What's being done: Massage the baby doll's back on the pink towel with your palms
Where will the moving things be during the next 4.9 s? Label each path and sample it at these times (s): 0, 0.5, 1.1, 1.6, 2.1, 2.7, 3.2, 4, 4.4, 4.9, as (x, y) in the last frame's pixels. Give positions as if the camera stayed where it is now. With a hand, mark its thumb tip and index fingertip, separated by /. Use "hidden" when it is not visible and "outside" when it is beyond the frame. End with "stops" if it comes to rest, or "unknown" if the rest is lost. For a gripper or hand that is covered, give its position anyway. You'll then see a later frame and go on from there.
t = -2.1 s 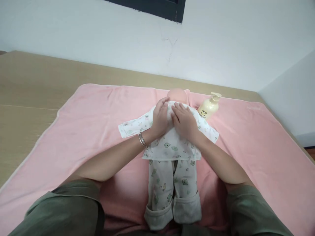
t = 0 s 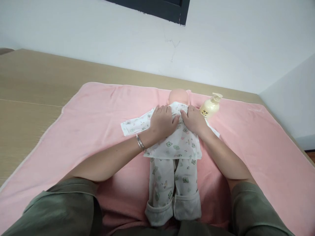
left hand: (177, 115)/(172, 113) (177, 116)/(172, 112) (177, 118)/(175, 111) (175, 116)/(172, 112) (175, 113)/(172, 113) (179, 120)/(175, 112) (177, 117)/(172, 110) (175, 116)/(173, 112) (173, 114)/(174, 108) (169, 114)/(173, 108)
right hand: (182, 110)/(186, 111) (181, 109)/(183, 112) (181, 112)/(183, 113) (179, 112)/(183, 112) (180, 115)/(181, 112) (181, 112)/(183, 110) (180, 112)/(185, 108) (180, 119)/(183, 110) (182, 112)/(183, 108) (176, 120)/(173, 109)

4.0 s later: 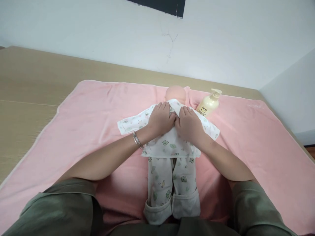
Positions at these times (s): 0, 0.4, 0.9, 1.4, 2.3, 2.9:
left hand: (172, 114)/(171, 110) (171, 111)/(171, 105) (166, 111)/(171, 105) (168, 112)/(172, 106) (190, 78)/(207, 83) (185, 88)/(197, 86)
right hand: (178, 116)/(181, 107) (180, 109)/(181, 105) (174, 117)/(170, 106) (174, 117)/(170, 106) (211, 100)/(211, 85) (209, 91)/(208, 89)

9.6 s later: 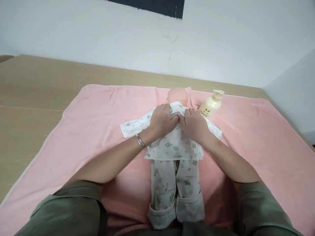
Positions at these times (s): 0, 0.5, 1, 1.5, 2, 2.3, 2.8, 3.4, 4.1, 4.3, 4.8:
right hand: (180, 115)/(184, 114) (180, 115)/(182, 114) (180, 111)/(183, 113) (182, 109)/(184, 113) (182, 114)/(184, 115) (182, 111)/(184, 114) (181, 113)/(183, 113) (182, 114)/(183, 114) (182, 117)/(184, 114) (182, 117)/(183, 114) (181, 113)/(185, 114)

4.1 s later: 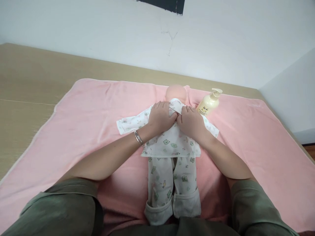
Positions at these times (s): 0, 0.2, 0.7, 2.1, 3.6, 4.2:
left hand: (174, 113)/(171, 112) (173, 113)/(171, 111) (175, 113)/(171, 112) (170, 111)/(170, 104) (167, 108)/(169, 104) (192, 78)/(203, 81)
right hand: (180, 114)/(181, 112) (180, 114)/(181, 112) (180, 110)/(183, 112) (181, 108)/(179, 105) (207, 96)/(202, 83) (217, 91)/(213, 83)

